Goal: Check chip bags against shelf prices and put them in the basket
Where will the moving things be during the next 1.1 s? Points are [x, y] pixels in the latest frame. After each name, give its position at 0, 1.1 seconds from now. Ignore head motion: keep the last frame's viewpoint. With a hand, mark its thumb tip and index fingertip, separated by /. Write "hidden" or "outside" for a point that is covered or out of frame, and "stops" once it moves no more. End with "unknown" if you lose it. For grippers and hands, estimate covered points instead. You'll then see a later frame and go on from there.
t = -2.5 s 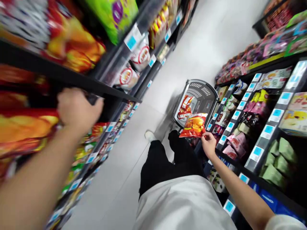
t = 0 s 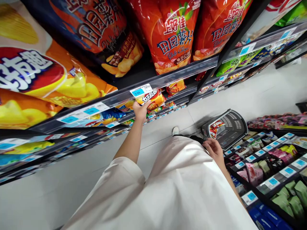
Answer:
left hand: [151, 101]/[145, 98] [152, 93]/[144, 89]

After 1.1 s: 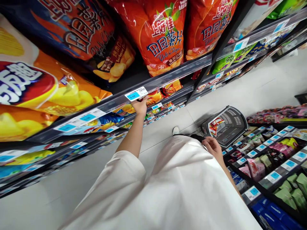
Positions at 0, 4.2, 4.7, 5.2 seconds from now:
orange-red chip bag: [153, 98] [172, 87] [174, 87] [173, 86]
left hand: [148, 95]/[140, 92] [172, 86]/[163, 84] [178, 81]/[167, 78] unknown
right hand: [205, 141]/[205, 139] [243, 123]/[237, 124] [243, 124]/[237, 126] [242, 125]/[236, 126]

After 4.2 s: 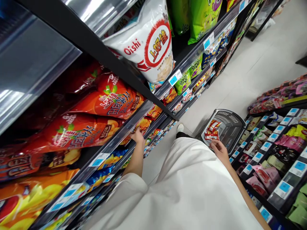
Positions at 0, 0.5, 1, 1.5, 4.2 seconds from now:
orange-red chip bag: [212, 135] [212, 135] [212, 135] [212, 135] [217, 124]
left hand: [139, 127]/[131, 127] [143, 120]/[134, 120] unknown
right hand: [211, 143]/[211, 142] [212, 145]/[212, 144] [212, 146]/[212, 144] [213, 154]/[211, 152] [217, 133]/[218, 138]

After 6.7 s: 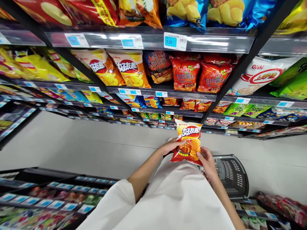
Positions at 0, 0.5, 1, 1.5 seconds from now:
orange-red chip bag: [188, 142] [170, 124] [172, 117] [167, 110]
left hand: [187, 141]/[188, 141] [168, 120]/[167, 125] [171, 114]/[173, 116] [166, 109]/[165, 109]
right hand: [197, 152]/[199, 148] [173, 128]/[179, 125] [173, 125]/[181, 121] [172, 129]/[180, 125]

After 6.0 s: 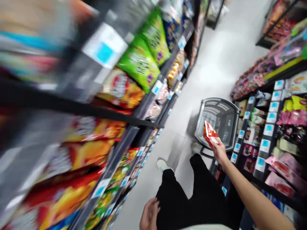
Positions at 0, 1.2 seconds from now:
orange-red chip bag: [210, 134] outside

